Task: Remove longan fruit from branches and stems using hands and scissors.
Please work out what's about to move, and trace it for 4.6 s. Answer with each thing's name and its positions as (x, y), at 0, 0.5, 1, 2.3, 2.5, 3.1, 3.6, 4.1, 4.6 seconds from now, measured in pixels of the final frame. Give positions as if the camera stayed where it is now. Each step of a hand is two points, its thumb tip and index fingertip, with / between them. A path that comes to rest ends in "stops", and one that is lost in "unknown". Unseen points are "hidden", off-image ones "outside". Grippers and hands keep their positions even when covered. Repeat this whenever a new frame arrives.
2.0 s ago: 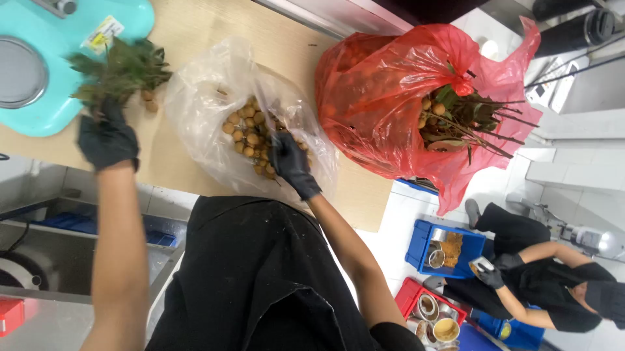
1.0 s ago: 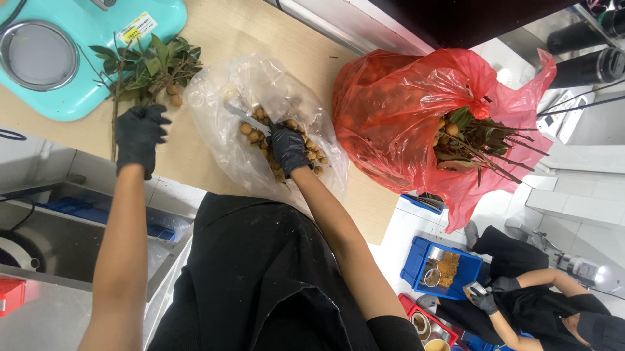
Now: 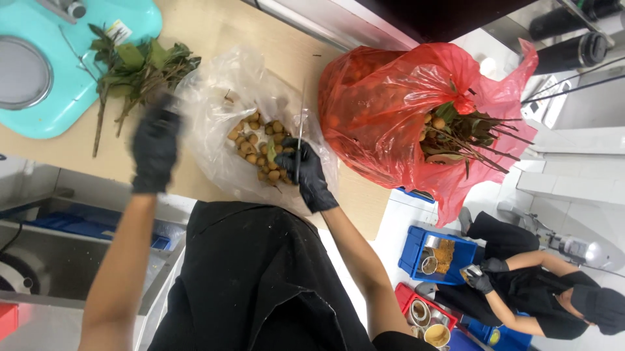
metal scissors with black handles: (299, 148) (301, 163) (323, 198) (329, 194) (353, 204) (512, 205) (510, 170) (504, 152) (514, 126)
slender longan branch with small green leaves: hidden hidden hidden (454, 116) (447, 80) (525, 105) (489, 130) (473, 106) (495, 105)
left hand: (176, 117)/(167, 95) (160, 88)/(157, 73) (323, 111)/(347, 77) (439, 124)/(424, 113) (437, 80)/(427, 79) (559, 103)/(556, 102) (515, 133)/(515, 135) (520, 91)/(507, 92) (550, 88)/(534, 90)
right hand: (277, 158)/(285, 142) (281, 185)/(287, 169) (313, 213)/(312, 194) (331, 217)/(333, 192) (355, 230)/(351, 202) (483, 202)/(490, 187) (482, 169)/(498, 166) (470, 165)/(494, 164) (474, 124)/(492, 124)

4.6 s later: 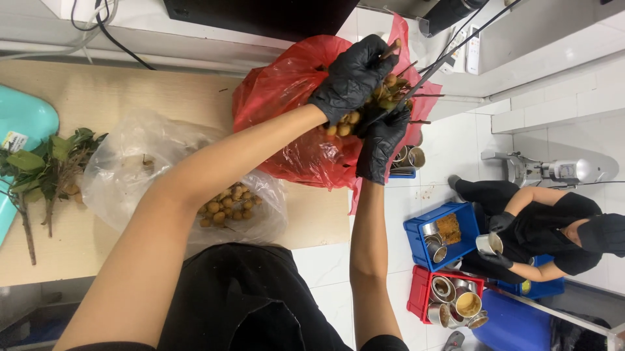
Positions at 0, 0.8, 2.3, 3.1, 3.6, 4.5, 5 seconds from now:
metal scissors with black handles: (410, 94) (484, 122) (318, 217) (230, 233) (217, 220) (231, 230) (228, 220)
slender longan branch with small green leaves: (361, 90) (335, 84) (205, 151) (178, 236) (184, 230) (130, 213) (147, 215)
left hand: (397, 57)/(388, 63) (321, 70)/(326, 45) (217, 161)/(235, 138) (188, 232)/(182, 216) (193, 228)/(188, 215) (112, 213)/(130, 195) (135, 214)/(151, 199)
right hand: (376, 105)/(391, 99) (457, 119)/(461, 121) (340, 238)/(297, 237) (251, 227)/(209, 250) (221, 221)/(211, 238) (254, 217)/(221, 256) (253, 207)/(217, 240)

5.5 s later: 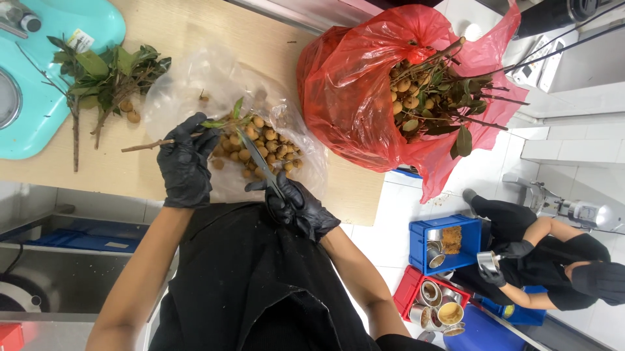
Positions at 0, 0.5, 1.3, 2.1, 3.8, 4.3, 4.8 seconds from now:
metal scissors with black handles: (266, 171) (270, 163) (262, 161) (275, 169) (289, 165) (291, 172) (293, 196)
slender longan branch with small green leaves: (195, 135) (201, 137) (212, 141) (112, 72) hidden hidden hidden
forked longan branch with large fruit cluster: (413, 81) (413, 81) (413, 81) (413, 81) hidden (472, 27) (235, 128)
left hand: (182, 128)/(195, 120) (187, 128)/(205, 123) (199, 133)/(217, 127) (96, 68)/(104, 59) unknown
right hand: (282, 166)/(248, 191) (293, 155)/(255, 178) (283, 157)/(245, 178) (284, 167)/(255, 187) (293, 173)/(264, 182) (298, 200)/(281, 193) (321, 211)/(291, 231)

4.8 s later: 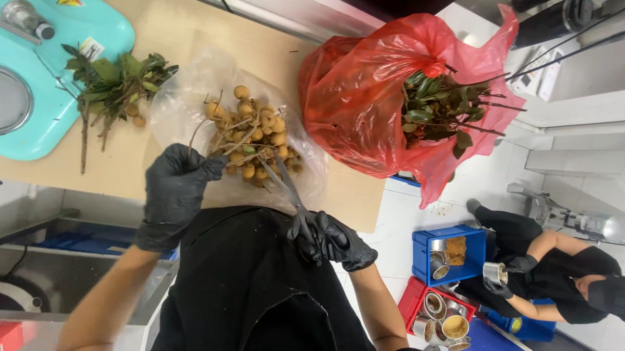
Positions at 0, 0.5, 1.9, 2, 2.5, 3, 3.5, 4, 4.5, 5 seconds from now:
metal scissors with black handles: (296, 202) (274, 186) (259, 156) (240, 143) (289, 136) (296, 136) (291, 168) (281, 193) (280, 192) (292, 197)
forked longan branch with large fruit cluster: (239, 135) (223, 135) (172, 109) (159, 106) (135, 121) (158, 118) (182, 128) (208, 142) (211, 145) (221, 155)
left hand: (221, 162)/(204, 171) (220, 170)/(208, 184) (161, 158)/(145, 177) (149, 158)/(130, 177) (124, 166)/(114, 183) (144, 169)/(134, 178) (159, 171)/(148, 183) (172, 190)/(164, 190) (181, 188)/(172, 196) (196, 193)/(182, 199)
right hand: (323, 216)/(293, 236) (292, 178)/(253, 202) (243, 172)/(252, 158) (232, 160)/(241, 152) (273, 154)/(271, 150) (277, 162)/(280, 150) (295, 187)/(282, 183) (301, 211)/(280, 214) (287, 224)/(279, 202) (298, 221)/(288, 203)

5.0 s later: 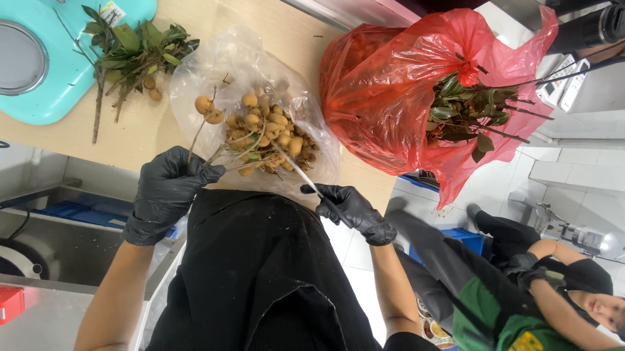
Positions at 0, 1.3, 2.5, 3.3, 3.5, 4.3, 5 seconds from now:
metal scissors with black handles: (311, 185) (296, 186) (280, 155) (283, 161) (280, 156) (294, 162) (305, 181)
forked longan branch with large fruit cluster: (244, 135) (249, 132) (248, 145) (239, 150) (246, 156) (240, 148) (234, 136)
left hand: (217, 171)/(202, 175) (228, 163)/(204, 173) (226, 185)/(202, 187) (215, 186)/(194, 189) (215, 185)/(194, 185) (211, 174)/(190, 172) (210, 163)/(191, 169)
right hand: (315, 211)/(305, 191) (309, 202)/(286, 206) (301, 162)/(267, 175) (290, 177)/(273, 172) (287, 176)/(274, 170) (292, 186)/(287, 166) (337, 179)/(294, 205)

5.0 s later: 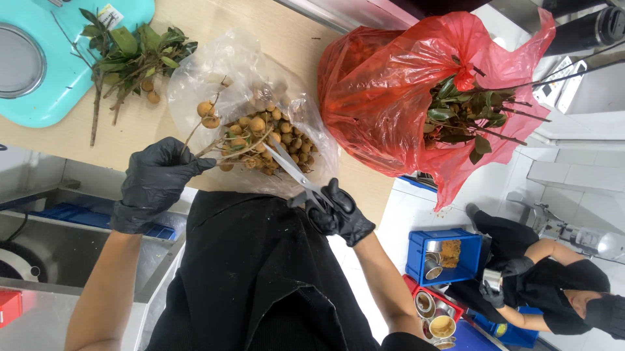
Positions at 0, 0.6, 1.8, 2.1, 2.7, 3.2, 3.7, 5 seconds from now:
metal scissors with black handles: (304, 181) (302, 180) (283, 162) (300, 169) (299, 172) (316, 180) (341, 175) (304, 167)
forked longan branch with large fruit cluster: (232, 137) (227, 135) (232, 140) (238, 143) (247, 153) (247, 155) (240, 143) (244, 162)
left hand: (209, 164)/(190, 169) (203, 157)/(184, 164) (206, 159)/(197, 163) (212, 163)/(195, 169) (225, 150)/(219, 160) (215, 145)/(214, 147) (200, 130)/(202, 131) (213, 143)/(212, 143)
right hand: (335, 178)/(293, 205) (336, 179)/(290, 203) (287, 172)/(274, 181) (326, 176)/(298, 187) (331, 174)/(290, 196) (352, 170)/(317, 201) (374, 170)/(334, 199) (336, 159)/(305, 183)

